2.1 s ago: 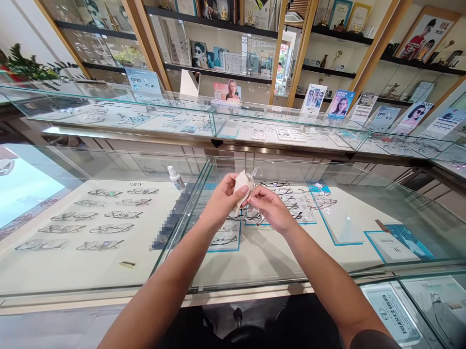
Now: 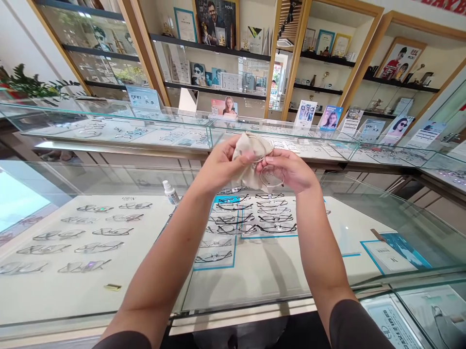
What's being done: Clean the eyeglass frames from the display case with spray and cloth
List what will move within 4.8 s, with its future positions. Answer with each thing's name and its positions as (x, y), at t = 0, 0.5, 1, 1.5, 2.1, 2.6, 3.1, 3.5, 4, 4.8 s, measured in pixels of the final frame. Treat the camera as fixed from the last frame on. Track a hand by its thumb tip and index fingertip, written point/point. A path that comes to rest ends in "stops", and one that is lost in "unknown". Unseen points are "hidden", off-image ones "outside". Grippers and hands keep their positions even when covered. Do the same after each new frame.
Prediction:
beige cleaning cloth: (251, 157) (240, 154) (235, 154) (236, 156) (235, 153) (238, 154) (239, 154) (243, 161) (257, 181) (258, 175)
clear pinkish round eyeglasses: (264, 167) (244, 165) (239, 166) (239, 166) (238, 168) (242, 167) (243, 167) (272, 146) (259, 146) (263, 145)
left hand: (259, 156)/(257, 150) (238, 139)/(240, 158) (231, 137)/(237, 159) (235, 139)/(238, 158) (230, 137)/(234, 158) (235, 141)/(238, 158) (237, 141)/(239, 159) (232, 136)/(240, 157) (258, 155)/(258, 176) (271, 166)/(268, 160)
right hand: (264, 160)/(263, 164) (247, 166)/(246, 171) (238, 167)/(239, 171) (239, 166)/(238, 169) (235, 167)/(235, 169) (239, 167)/(239, 170) (240, 168)/(240, 171) (274, 144)/(272, 150) (262, 148)/(262, 154) (265, 144)/(264, 152)

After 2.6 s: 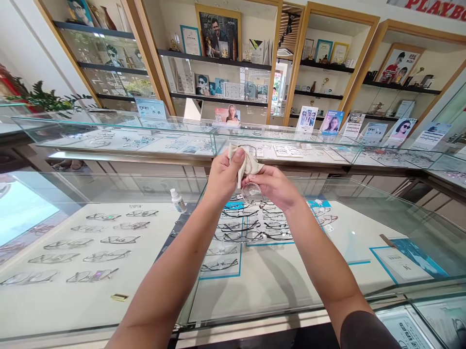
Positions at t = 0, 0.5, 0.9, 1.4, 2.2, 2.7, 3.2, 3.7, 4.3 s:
beige cleaning cloth: (246, 162) (247, 162) (251, 169) (265, 189) (266, 182) (265, 185) (262, 183) stops
clear pinkish round eyeglasses: (250, 174) (251, 174) (279, 154) (267, 155) (271, 153) (271, 154) (267, 152) stops
left hand: (243, 150)/(246, 166) (245, 149)/(247, 167) (240, 146)/(247, 165) (266, 163)/(265, 183) (279, 174)/(275, 167) (268, 170)/(273, 171) (263, 159)/(268, 173) (269, 161)/(271, 165) (271, 165)/(270, 161)
right hand: (248, 176)/(246, 178) (249, 176)/(248, 179) (282, 152)/(279, 158) (270, 156)/(270, 162) (273, 153)/(271, 159) (273, 153)/(274, 158) (269, 154)/(268, 159) stops

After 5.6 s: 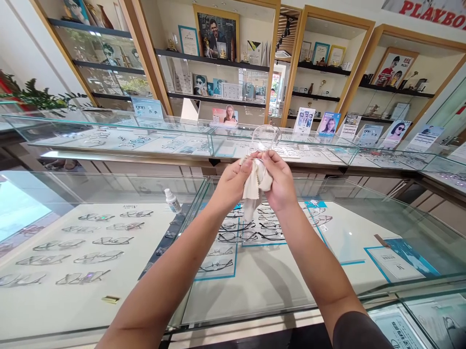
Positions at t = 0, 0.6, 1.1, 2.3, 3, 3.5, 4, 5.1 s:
beige cleaning cloth: (256, 182) (259, 180) (256, 180) (201, 213) hidden hidden hidden hidden
clear pinkish round eyeglasses: (263, 153) (265, 153) (267, 153) (283, 172) (274, 183) (254, 152) (247, 142) (248, 140)
left hand: (255, 161)/(262, 170) (268, 174)/(266, 162) (257, 160)/(262, 171) (206, 206)/(202, 204) (267, 196)/(264, 158) (240, 166)/(216, 127) (233, 158)/(199, 110) (236, 151)/(219, 133)
right hand: (263, 154)/(264, 160) (267, 154)/(268, 159) (271, 152)/(271, 156) (288, 169)/(286, 175) (276, 180)/(282, 188) (278, 178)/(297, 133) (273, 164)/(287, 136) (266, 154)/(278, 137)

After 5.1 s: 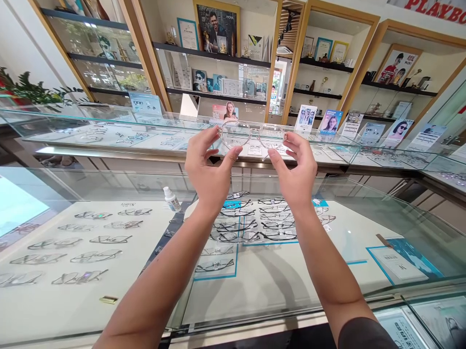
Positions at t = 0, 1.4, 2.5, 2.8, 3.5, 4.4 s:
clear pinkish round eyeglasses: (253, 136) (253, 138) (253, 139) (251, 139) (248, 141) (247, 145)
right hand: (271, 151)/(284, 133) (271, 152)/(282, 139) (275, 153)/(281, 140) (275, 154)/(278, 139) stops

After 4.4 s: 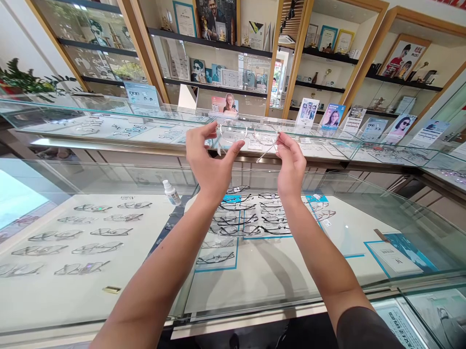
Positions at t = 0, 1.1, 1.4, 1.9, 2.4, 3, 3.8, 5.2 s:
clear pinkish round eyeglasses: (248, 138) (246, 136) (248, 134) (250, 134) (253, 137) (255, 139) (265, 148) (316, 190)
left hand: (243, 142)/(218, 126) (236, 141)/(217, 123) (243, 144)/(212, 122) (244, 144)/(214, 121) (246, 147)/(217, 124) (247, 147)/(220, 125) (264, 160)/(249, 131) (253, 162)/(235, 118)
right hand: (279, 146)/(278, 133) (276, 151)/(275, 133) (282, 146)/(280, 131) (286, 140)/(283, 134) (289, 139)/(286, 136) (290, 140)/(282, 135) (272, 149)/(270, 154) (319, 185)/(319, 186)

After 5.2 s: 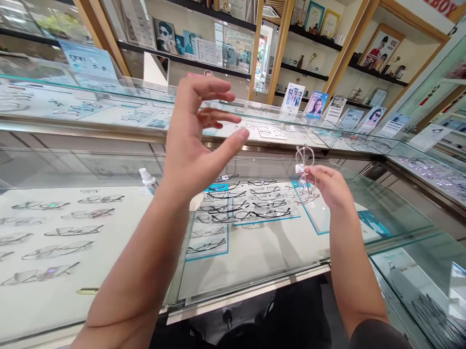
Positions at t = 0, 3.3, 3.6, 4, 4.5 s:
clear pinkish round eyeglasses: (306, 174) (278, 191) (253, 174) (253, 169) (254, 163)
left hand: (254, 143)/(234, 92) outside (234, 185)/(214, 204) (256, 167)/(256, 168) (254, 161)/(240, 162)
right hand: (308, 170)/(308, 171) (285, 173)/(283, 171) (264, 148)/(268, 156) (276, 137)/(281, 153) (281, 133)/(284, 152)

